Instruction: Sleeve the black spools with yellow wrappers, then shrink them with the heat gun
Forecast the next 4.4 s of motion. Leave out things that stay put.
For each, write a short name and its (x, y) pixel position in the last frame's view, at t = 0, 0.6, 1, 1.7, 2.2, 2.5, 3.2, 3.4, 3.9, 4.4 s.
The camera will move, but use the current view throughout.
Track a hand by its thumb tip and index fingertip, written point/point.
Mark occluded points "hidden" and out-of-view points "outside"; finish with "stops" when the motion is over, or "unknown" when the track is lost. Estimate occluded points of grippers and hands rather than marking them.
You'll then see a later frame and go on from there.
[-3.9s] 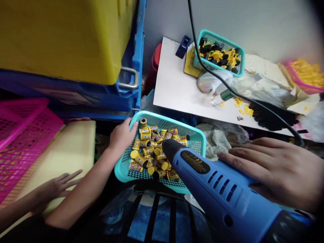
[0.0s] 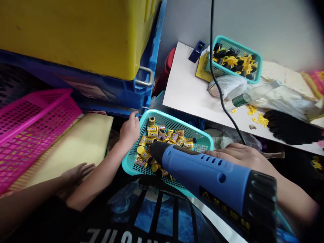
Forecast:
blue heat gun: (218, 180) (223, 188) (227, 197) (231, 204) (234, 196) (249, 194) (253, 203) (245, 181) (166, 104) (202, 133)
teal basket of yellow-sleeved spools: (167, 153) (167, 150) (168, 149) (173, 149) (172, 150) (170, 152) (178, 150) (178, 150) (181, 157) (188, 157)
pile of yellow-sleeved black spools: (159, 145) (159, 145) (159, 145) (159, 145) (159, 145) (159, 145) (164, 154) (166, 158) stops
left hand: (137, 118)/(137, 113) (136, 119)/(137, 114) (137, 119)/(140, 115) (142, 117)/(145, 113) (140, 117)/(144, 114) (136, 120)/(139, 117) (179, 145)/(187, 140) (208, 197)/(226, 151) (176, 133)/(169, 108) (186, 159)/(182, 140)
right hand: (218, 169)/(202, 157) (226, 173)/(203, 160) (237, 187)/(213, 169) (243, 194)/(218, 172) (246, 191)/(225, 169) (261, 188)/(239, 167) (273, 199)/(242, 175) (255, 170)/(245, 164) (228, 143)/(221, 144) (276, 126)/(243, 115)

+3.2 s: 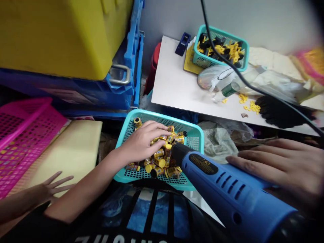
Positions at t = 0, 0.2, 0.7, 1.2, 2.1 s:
blue heat gun: (237, 194) (227, 173) (142, 102) (185, 128) hidden
teal basket of yellow-sleeved spools: (159, 150) (159, 150) (169, 154) (175, 154) (158, 153)
left hand: (165, 143)/(173, 137) (192, 193)/(208, 144) (153, 132)/(150, 106) (172, 156)/(169, 137) unknown
right hand: (255, 187)/(227, 166) (235, 161)/(229, 155) (215, 134)/(209, 136) (254, 113)/(223, 105) (205, 145)/(195, 143)

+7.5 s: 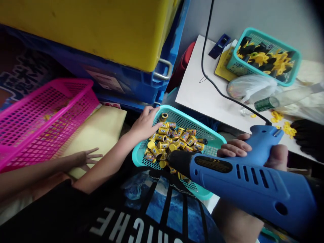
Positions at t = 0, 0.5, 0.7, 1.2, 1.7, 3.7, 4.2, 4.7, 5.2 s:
blue heat gun: (254, 181) (246, 179) (237, 181) (236, 170) (248, 171) hidden hidden (309, 207) (300, 194)
teal basket of yellow-sleeved spools: (177, 148) (177, 148) (177, 149) (177, 150) (177, 150) (179, 148) (184, 149) (184, 149) (188, 149)
pile of yellow-sleeved black spools: (172, 144) (172, 144) (172, 144) (172, 144) (172, 144) (172, 144) (174, 144) (176, 150) (176, 148)
left hand: (160, 122)/(160, 108) (156, 120)/(161, 108) (156, 121)/(160, 108) (155, 121)/(161, 108) (155, 121)/(161, 108) (158, 120)/(160, 107) (189, 183)/(184, 172) (177, 138)/(180, 134) (164, 119)/(167, 115)
right hand: (283, 148)/(247, 137) (276, 145)/(238, 135) (268, 142)/(231, 133) (282, 145)/(240, 133) (303, 151)/(253, 135) unknown

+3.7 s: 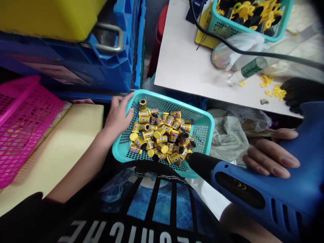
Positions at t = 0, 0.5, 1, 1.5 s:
blue heat gun: hidden hidden (288, 170) (277, 159)
left hand: (133, 109)/(133, 94) (179, 166)/(174, 156) (161, 124)/(164, 120) (137, 106)/(141, 102)

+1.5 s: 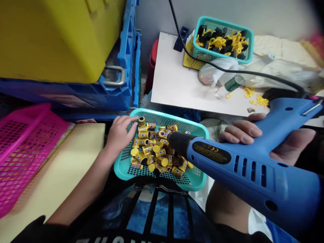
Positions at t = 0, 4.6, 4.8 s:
blue heat gun: (256, 165) hidden (262, 189)
left hand: (137, 124)/(140, 119) (132, 127)/(129, 118) (132, 128)/(128, 118)

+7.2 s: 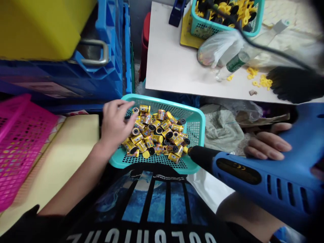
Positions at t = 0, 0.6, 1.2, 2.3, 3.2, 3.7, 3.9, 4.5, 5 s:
blue heat gun: (283, 179) (302, 205) (280, 189) (252, 159) (249, 167) (258, 164) (257, 167) stops
left hand: (136, 115)/(135, 103) (157, 151)/(161, 147) unknown
right hand: (285, 127)/(278, 126) outside/(303, 139) outside/(280, 131) outside/(263, 111) outside/(265, 112) outside/(275, 116) outside/(273, 120) outside/(276, 124) outside/(278, 124)

